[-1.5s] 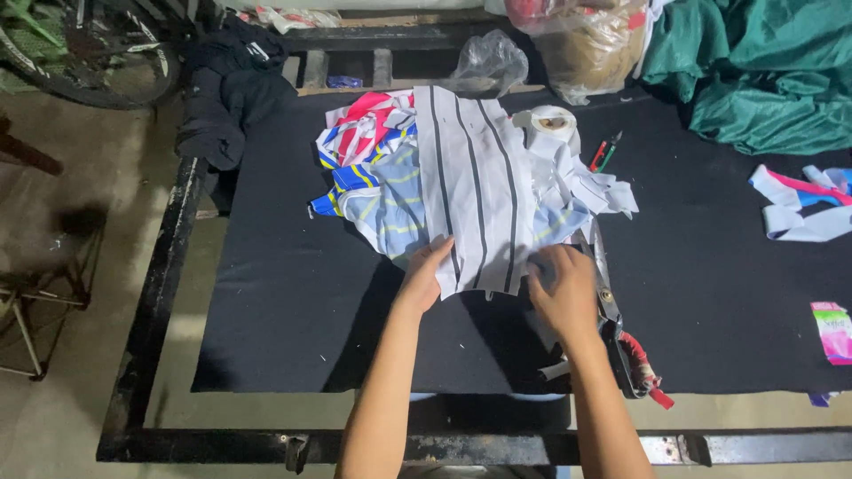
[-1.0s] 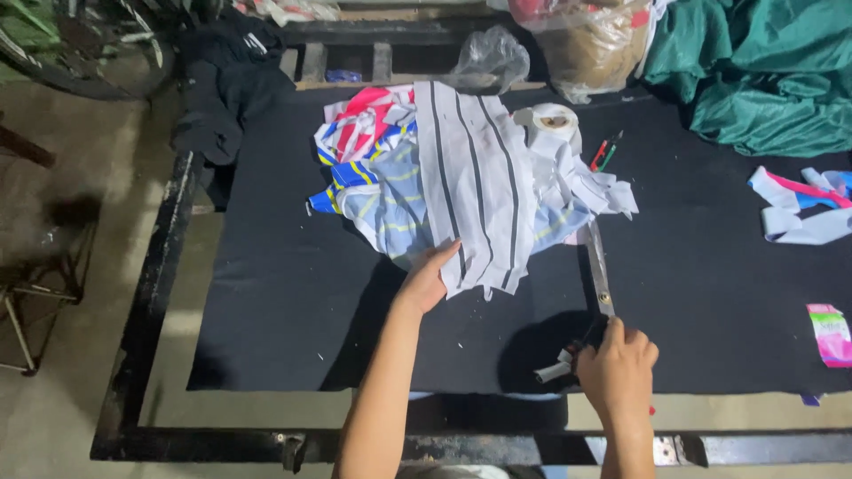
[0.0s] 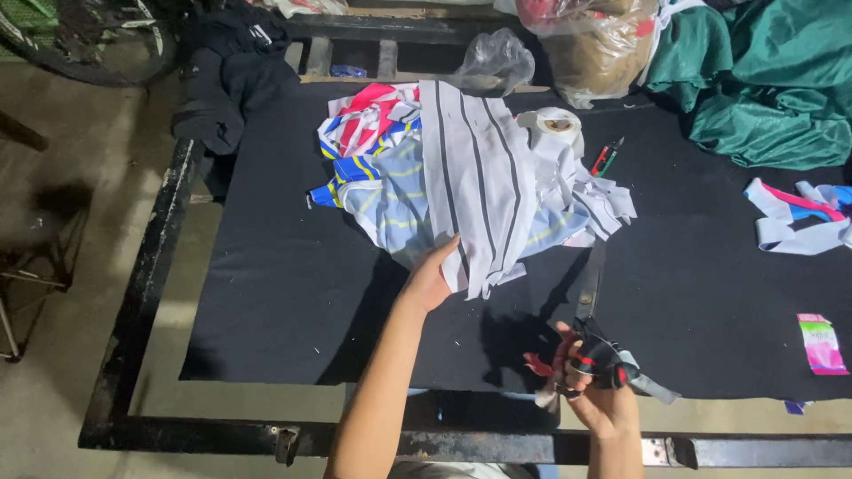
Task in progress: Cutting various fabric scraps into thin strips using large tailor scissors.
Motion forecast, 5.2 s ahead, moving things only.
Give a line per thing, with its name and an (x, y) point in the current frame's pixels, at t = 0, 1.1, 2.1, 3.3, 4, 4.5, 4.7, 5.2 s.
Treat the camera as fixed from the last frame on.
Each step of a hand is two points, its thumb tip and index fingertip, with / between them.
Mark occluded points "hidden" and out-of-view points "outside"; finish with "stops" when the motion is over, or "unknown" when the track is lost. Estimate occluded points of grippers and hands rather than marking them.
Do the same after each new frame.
large tailor scissors: (586, 319) (511, 369) (495, 332) (486, 309) stops
left hand: (459, 238)/(469, 230) (451, 239)/(451, 233) (450, 241)/(439, 238) (462, 244)/(460, 224) (460, 248)/(458, 231) stops
right hand: (591, 349)/(563, 328) (533, 432)/(494, 401) (491, 383)/(474, 357) (487, 351)/(472, 333) (485, 352)/(478, 334) (487, 355)/(482, 332) (488, 349)/(478, 337) (490, 349)/(478, 333)

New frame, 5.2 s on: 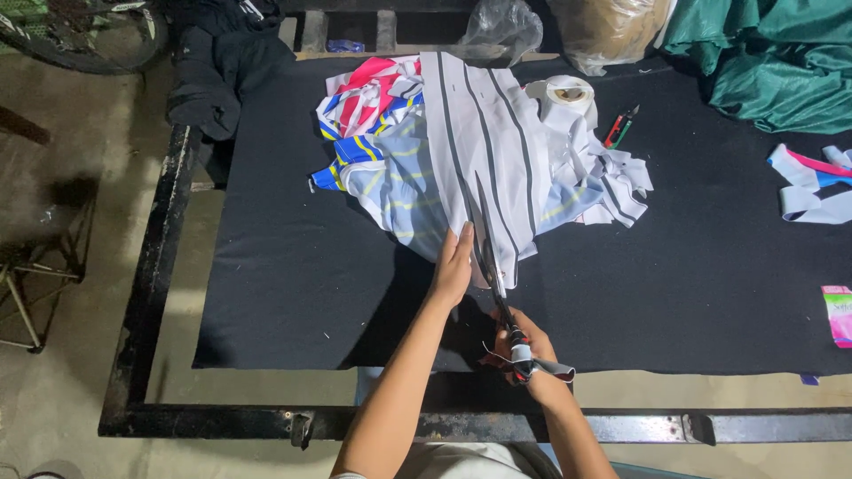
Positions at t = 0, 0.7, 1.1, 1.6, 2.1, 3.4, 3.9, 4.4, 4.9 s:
large tailor scissors: (495, 287) (495, 288) (496, 286) (539, 371) (618, 299) (626, 287) stops
white fabric with black stripes: (485, 160) (486, 158) (488, 159) (485, 158) (485, 164) (504, 214) (502, 252) (522, 61) (489, 173)
left hand: (468, 229)/(467, 211) (468, 229)/(467, 212) (469, 229)/(467, 215) (461, 222)/(455, 217) (478, 230)/(467, 225) (519, 354)/(529, 327) (515, 369)/(525, 361) (490, 144)/(493, 142) (474, 220)/(492, 223)
right hand: (501, 331)/(488, 314) (501, 333)/(490, 317) (502, 328)/(488, 318) (554, 412)/(513, 392) (605, 350)/(610, 351) (566, 333)/(529, 321) (555, 302)/(547, 300) (580, 61)/(575, 54) (550, 226)/(553, 217)

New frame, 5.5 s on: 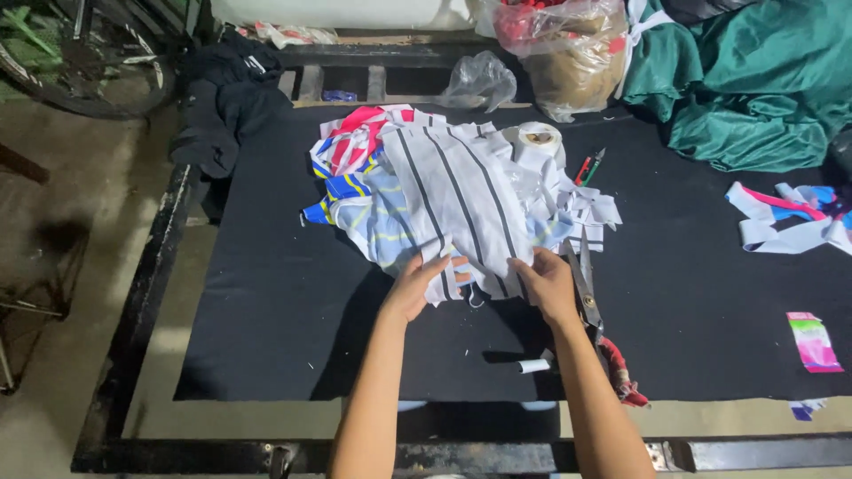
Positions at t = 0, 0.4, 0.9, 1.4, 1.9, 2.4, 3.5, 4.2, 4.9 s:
left hand: (454, 256)/(453, 251) (453, 250)/(455, 242) (434, 247)/(448, 242) (446, 240)/(429, 247) (451, 242)/(425, 254) (458, 250)/(431, 255) (463, 256)/(444, 246) (456, 249)/(450, 247) (444, 251)/(437, 247)
right hand: (516, 261)/(519, 255) (513, 263)/(511, 267) (514, 267)/(513, 269) (511, 266)/(505, 265) (502, 270)/(502, 268) (504, 261)/(505, 260) (499, 266)/(501, 263) (505, 263)/(506, 261) (556, 336)/(576, 336)

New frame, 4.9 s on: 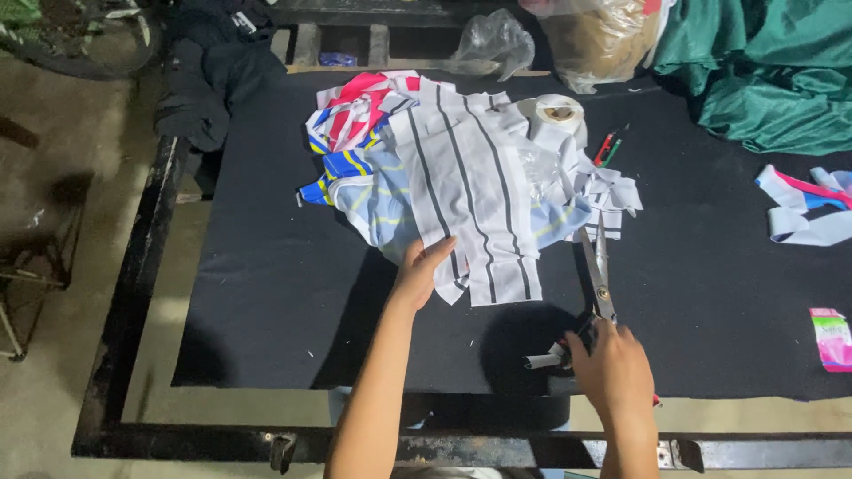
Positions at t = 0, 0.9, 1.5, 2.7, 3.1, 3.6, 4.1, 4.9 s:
large tailor scissors: (604, 306) (607, 310) (587, 309) (571, 304) (592, 325) (551, 364) (517, 368) (493, 326)
white fabric with black stripes: (467, 194) (455, 187) stops
left hand: (453, 241)/(445, 234) (440, 238)/(453, 226) (442, 238)/(456, 222) (444, 239)/(454, 225) (447, 237)/(454, 225) (437, 234)/(454, 220) (442, 227)/(439, 221) (440, 240)/(441, 230)
right hand: (569, 334)/(589, 333) (623, 366)/(609, 326) (600, 329)/(571, 322) (613, 324)/(569, 337) (645, 364)/(560, 349) (586, 436)/(525, 393) (537, 444)/(535, 422) (509, 378)/(485, 361)

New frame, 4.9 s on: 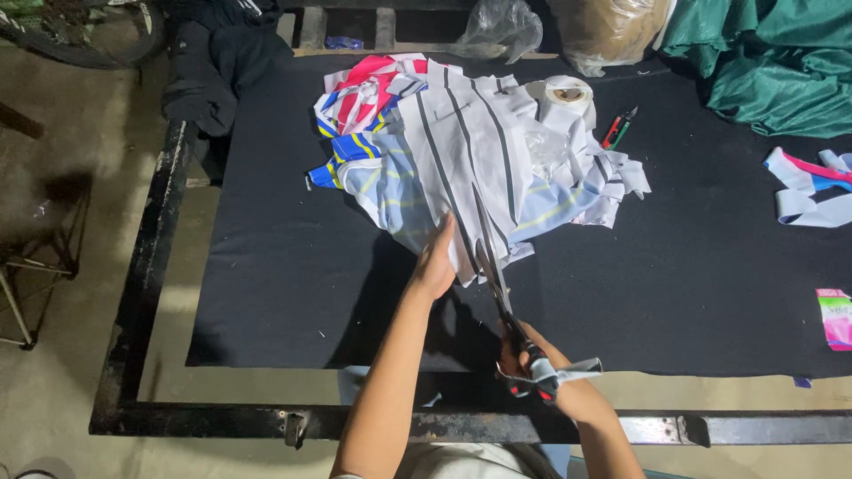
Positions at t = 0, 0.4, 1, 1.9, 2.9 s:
large tailor scissors: (503, 303) (496, 282) stops
right hand: (520, 352)/(496, 337) (507, 331)/(488, 310) (507, 332)/(489, 308) (506, 330)/(496, 310) (507, 335)/(502, 312)

